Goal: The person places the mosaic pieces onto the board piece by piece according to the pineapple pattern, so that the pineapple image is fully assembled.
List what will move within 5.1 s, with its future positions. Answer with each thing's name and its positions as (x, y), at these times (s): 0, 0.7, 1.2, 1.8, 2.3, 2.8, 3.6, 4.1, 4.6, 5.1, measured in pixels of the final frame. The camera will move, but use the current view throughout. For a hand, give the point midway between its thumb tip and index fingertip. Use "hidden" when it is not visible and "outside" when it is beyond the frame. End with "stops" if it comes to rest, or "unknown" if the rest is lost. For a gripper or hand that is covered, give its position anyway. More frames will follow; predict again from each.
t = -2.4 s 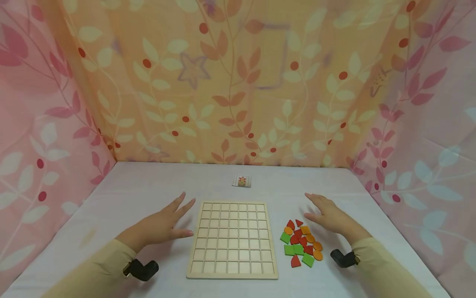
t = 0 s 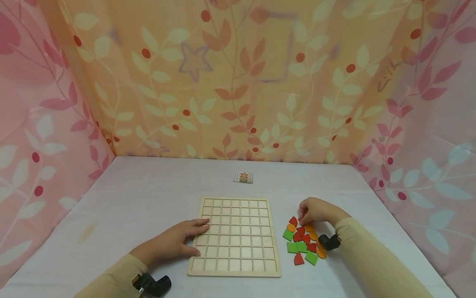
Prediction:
red triangle tile: (301, 220) (300, 219) (283, 208) (244, 204) (236, 203) stops
right hand: (299, 223) (299, 223) (281, 207) (243, 202) (233, 201) (233, 203) (237, 199) (263, 197) (288, 211) (292, 224)

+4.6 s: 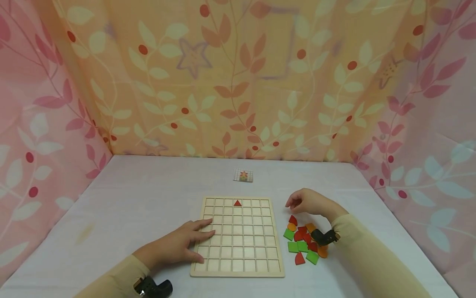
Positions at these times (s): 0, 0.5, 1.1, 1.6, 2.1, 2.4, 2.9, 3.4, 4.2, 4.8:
red quarter-circle tile: (293, 220) (294, 220) (299, 223) (296, 219) (280, 206) (270, 204) (254, 204) (235, 207) (229, 209) (228, 210)
right hand: (288, 211) (293, 223) (296, 225) (294, 219) (278, 206) (269, 203) (253, 203) (235, 207) (229, 208) (229, 210)

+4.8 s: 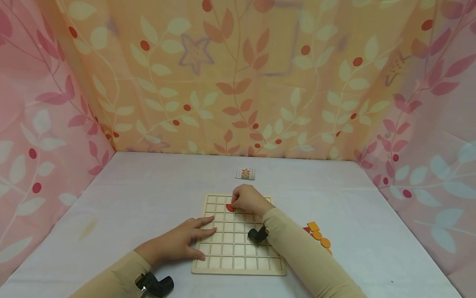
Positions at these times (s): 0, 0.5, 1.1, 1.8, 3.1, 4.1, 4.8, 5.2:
right hand: (231, 208) (231, 209) (229, 209) (230, 209) (238, 202) (295, 200) (312, 228) (314, 228)

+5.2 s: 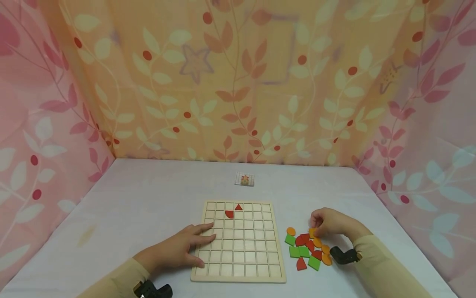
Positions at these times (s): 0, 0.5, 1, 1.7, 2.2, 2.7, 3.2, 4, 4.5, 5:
orange square tile: (313, 232) (297, 218) (265, 207) (241, 212) stops
right hand: (313, 233) (296, 216) (266, 206) (242, 210) (239, 213) (239, 215) (239, 215) (264, 206) (290, 214) (302, 237)

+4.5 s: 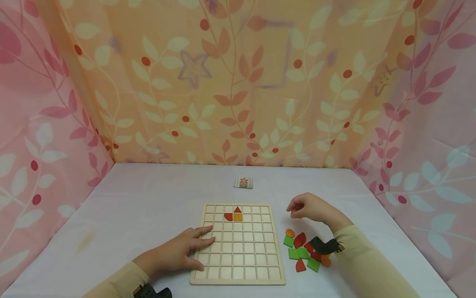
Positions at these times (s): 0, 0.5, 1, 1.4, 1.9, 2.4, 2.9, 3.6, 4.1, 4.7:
red quarter-circle tile: (302, 237) (302, 238) (303, 237) (303, 235) (287, 219) (263, 210) (249, 215) stops
right hand: (288, 216) (300, 238) (303, 241) (303, 239) (287, 222) (261, 212) (248, 213) (246, 216) stops

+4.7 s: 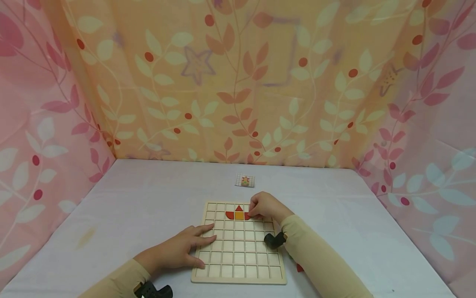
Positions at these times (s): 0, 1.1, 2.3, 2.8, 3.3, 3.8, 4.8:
red quarter-circle tile: (299, 243) (299, 243) (299, 243) (297, 238) (282, 225) (257, 220) (232, 223)
right hand: (248, 216) (282, 213) (299, 244) (297, 237) (279, 228) (256, 223) (230, 221)

